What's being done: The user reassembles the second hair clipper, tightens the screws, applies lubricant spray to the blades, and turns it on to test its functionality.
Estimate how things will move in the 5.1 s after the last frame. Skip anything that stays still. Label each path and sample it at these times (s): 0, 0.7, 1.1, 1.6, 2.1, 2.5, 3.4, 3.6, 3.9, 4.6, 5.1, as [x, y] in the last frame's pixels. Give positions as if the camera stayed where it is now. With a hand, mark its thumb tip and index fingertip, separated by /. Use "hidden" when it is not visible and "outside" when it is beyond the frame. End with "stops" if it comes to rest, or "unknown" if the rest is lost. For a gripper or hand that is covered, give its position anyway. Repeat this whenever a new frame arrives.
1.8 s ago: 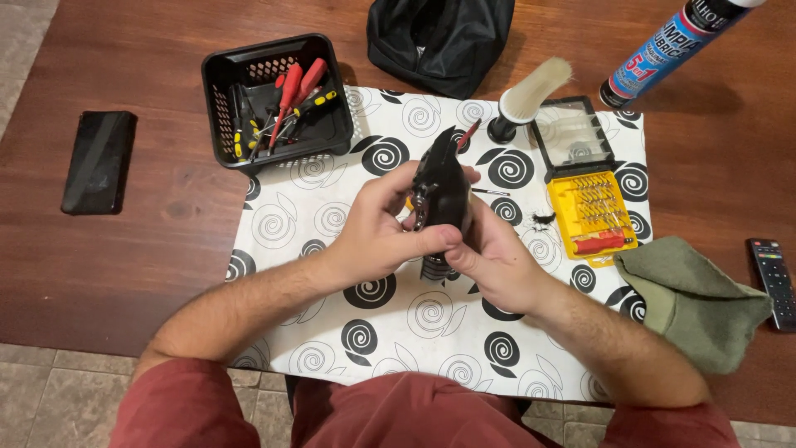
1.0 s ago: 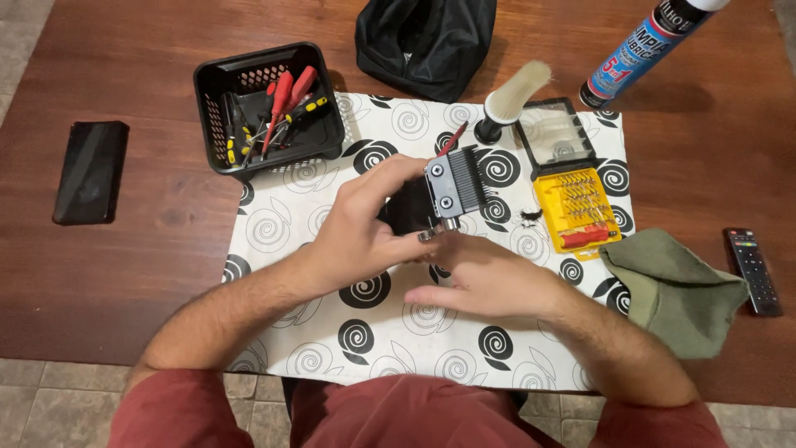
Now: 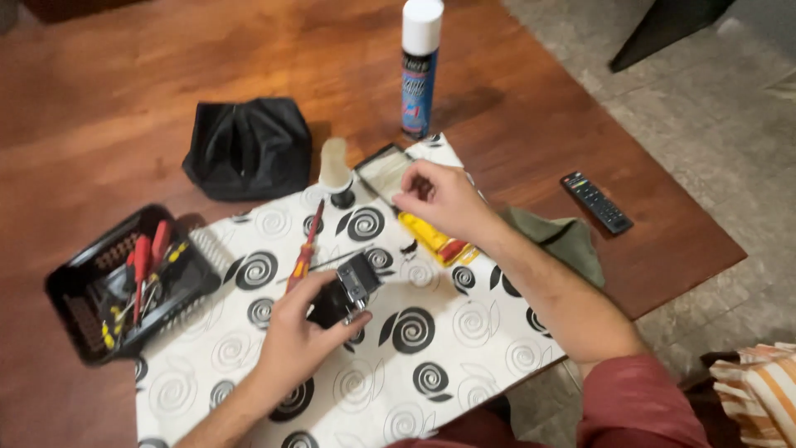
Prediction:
black hair clipper: [338, 296] [351, 282] [339, 283] [310, 305] [299, 322] [272, 334] [251, 364] stops
blue lubricant spray can: [418, 83] [454, 68] [466, 73] [438, 212] [416, 269] [408, 278] [332, 341] [325, 346] [336, 344] [336, 341] [325, 334]
white plastic spray can cap: [422, 25] [468, 11] [489, 18] [497, 138] [459, 217] [443, 225] [349, 317] [339, 330] [301, 394] [287, 406] [290, 420]
left hand: [365, 317]/[341, 276] [373, 307]/[355, 267] [362, 311]/[345, 268] [342, 317]/[333, 274] [335, 327]/[333, 291] [313, 337]/[295, 297] [406, 329]/[375, 255] [410, 322]/[379, 254] [414, 329]/[387, 265] [401, 318]/[389, 267] [397, 301]/[373, 257]
right hand: [398, 199]/[407, 193] [432, 81]/[469, 51] [442, 91]/[480, 53] [435, 232]/[468, 178] [426, 283]/[443, 224] [423, 291]/[433, 232] [396, 334]/[385, 266] [422, 344]/[413, 215] [358, 335]/[376, 266] [357, 302]/[362, 266] [404, 260]/[386, 208]

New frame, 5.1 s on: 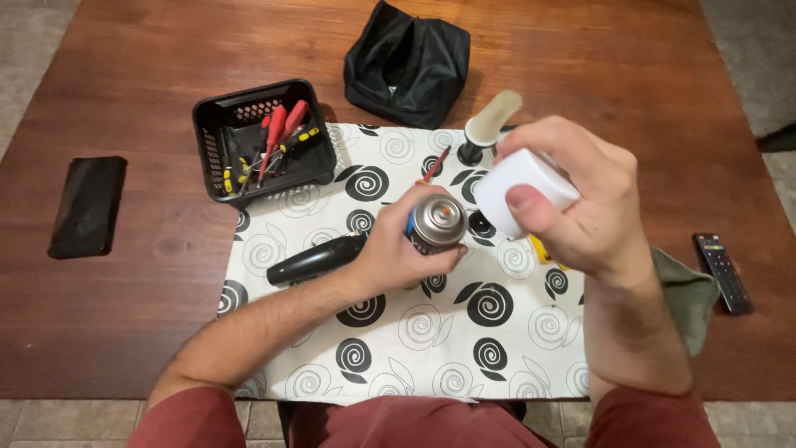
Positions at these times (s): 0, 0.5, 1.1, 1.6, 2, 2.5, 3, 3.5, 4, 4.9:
white plastic spray can cap: hidden [518, 179] [498, 178] [492, 186] stops
small black spray nozzle: [481, 225] [481, 225] [481, 225] [481, 225] [520, 277] [457, 206] [441, 214] [445, 220] stops
right hand: [504, 193]/[495, 144] [511, 184]/[524, 156] [487, 193]/[499, 160] [509, 261]/[512, 231] [517, 289]/[513, 278] [461, 219]/[463, 186] [454, 216]/[436, 198] [448, 225]/[439, 208] [447, 221]/[450, 211] [449, 223]/[441, 203]

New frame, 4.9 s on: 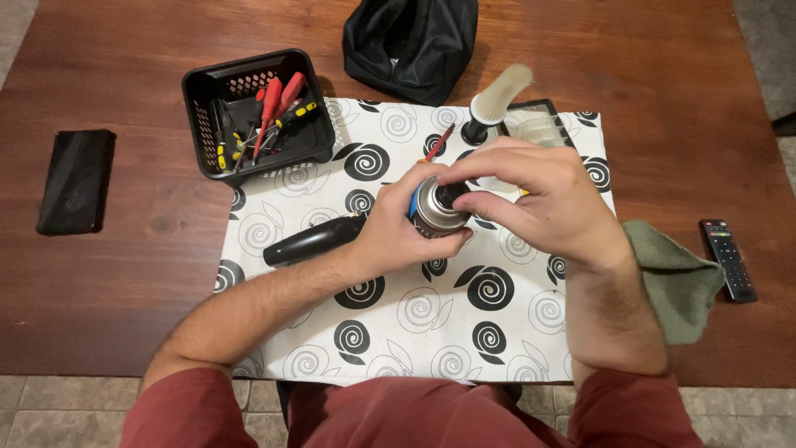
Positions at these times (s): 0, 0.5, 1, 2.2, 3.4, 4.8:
black hair clipper: [320, 240] [320, 240] [332, 230] [360, 211] [369, 192] [388, 224]
blue lubricant spray can: [434, 210] [431, 207] [440, 208] [488, 220] [479, 232] [475, 211]
small black spray nozzle: [451, 194] [446, 192] [464, 175] [490, 155] [471, 174] [439, 171]
left hand: [466, 234]/[453, 180] [461, 237]/[442, 164] [349, 257]/[338, 195] [377, 245]/[366, 184] [342, 217]/[366, 169] [404, 242]/[400, 202]
right hand: [454, 200]/[446, 178] [438, 236]/[443, 141] [442, 230]/[466, 148] [480, 220]/[503, 130] [475, 233]/[489, 151] [431, 201]/[433, 150]

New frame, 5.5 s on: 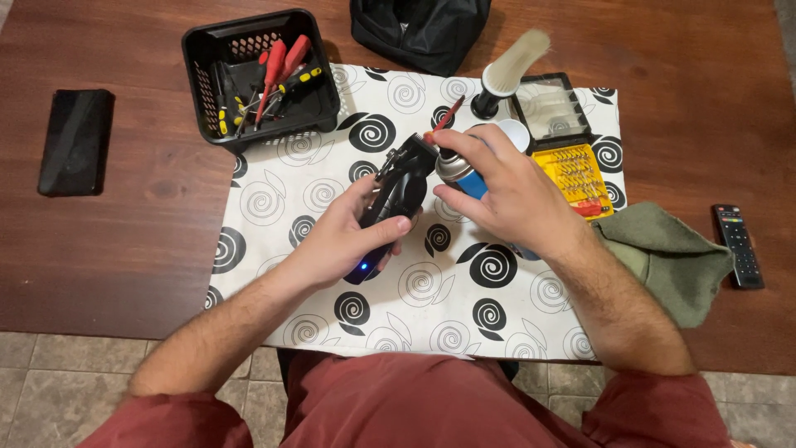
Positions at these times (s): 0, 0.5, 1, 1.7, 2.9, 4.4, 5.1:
black hair clipper: [393, 205] [394, 205] [391, 205] [378, 188] [374, 178] [375, 174] [387, 184]
blue lubricant spray can: [483, 197] [483, 196] [489, 198] [505, 202] [485, 205] [504, 201] [511, 194]
small black spray nozzle: [446, 151] [446, 153] [451, 157] [475, 147] [446, 147] [485, 141] [501, 136]
left hand: [408, 224]/[406, 190] [406, 229]/[404, 197] [406, 223]/[404, 193] [389, 212]/[379, 156] [361, 187]/[370, 153] [384, 207]/[373, 148] [381, 188]/[400, 174]
right hand: [436, 189]/[434, 135] [437, 191]/[433, 139] [444, 194]/[441, 142] [459, 187]/[465, 129] [436, 189]/[437, 130] [463, 196]/[493, 100] [475, 183]/[518, 92]

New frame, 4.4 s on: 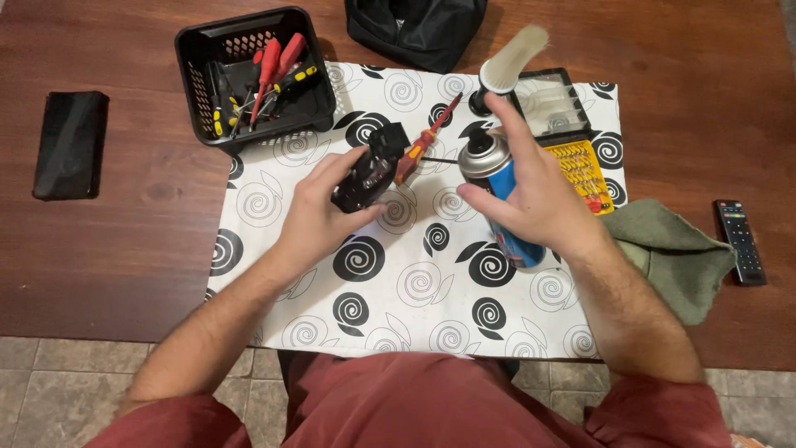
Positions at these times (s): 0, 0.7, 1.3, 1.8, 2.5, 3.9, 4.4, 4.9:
black hair clipper: [369, 173] [381, 183] [378, 195] [378, 198] [389, 207] [453, 216] [423, 201] [426, 213]
blue lubricant spray can: [500, 199] [511, 192] [522, 174] [532, 146] [650, 100] [697, 68] [678, 122] [678, 122]
small black spray nozzle: [479, 139] [495, 134] [532, 121] [577, 107] [717, 47] hidden [773, 83] hidden
left hand: [379, 207]/[367, 147] [374, 188]/[395, 173] [375, 201]/[389, 187] [375, 202]/[390, 189] [386, 211]/[400, 202] [457, 225]/[463, 213] [416, 193]/[436, 193] [417, 227]/[434, 196]
right hand: [458, 195]/[487, 97] [470, 182]/[512, 88] [495, 167]/[557, 72] [521, 154]/[594, 49] [626, 109]/[738, 7] [650, 50]/[696, 26] [712, 98]/outside [450, 240]/[454, 207]

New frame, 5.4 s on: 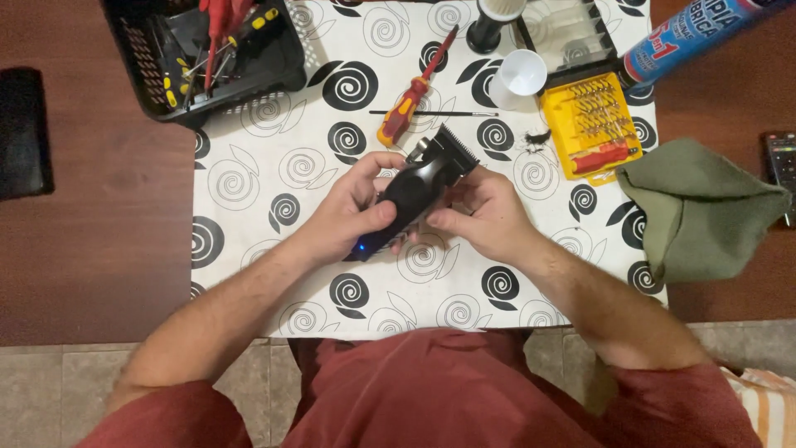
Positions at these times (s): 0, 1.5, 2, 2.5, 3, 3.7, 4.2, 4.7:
black hair clipper: [413, 190] [422, 199] [425, 185] [434, 181] [463, 178] [482, 169] stops
left hand: [396, 213]/[410, 173] [423, 239]/[406, 181] [429, 228]/[401, 175] [428, 231]/[416, 173] [436, 175]/[438, 154] [470, 179]/[459, 153] [470, 181]/[459, 160] [470, 182]/[461, 163]
right hand: [429, 220]/[434, 194] [435, 220]/[444, 199] [432, 216]/[435, 200] [458, 194]/[444, 171] [497, 177]/[463, 155] [456, 221]/[463, 162] [454, 214]/[458, 167] [456, 213]/[460, 168]

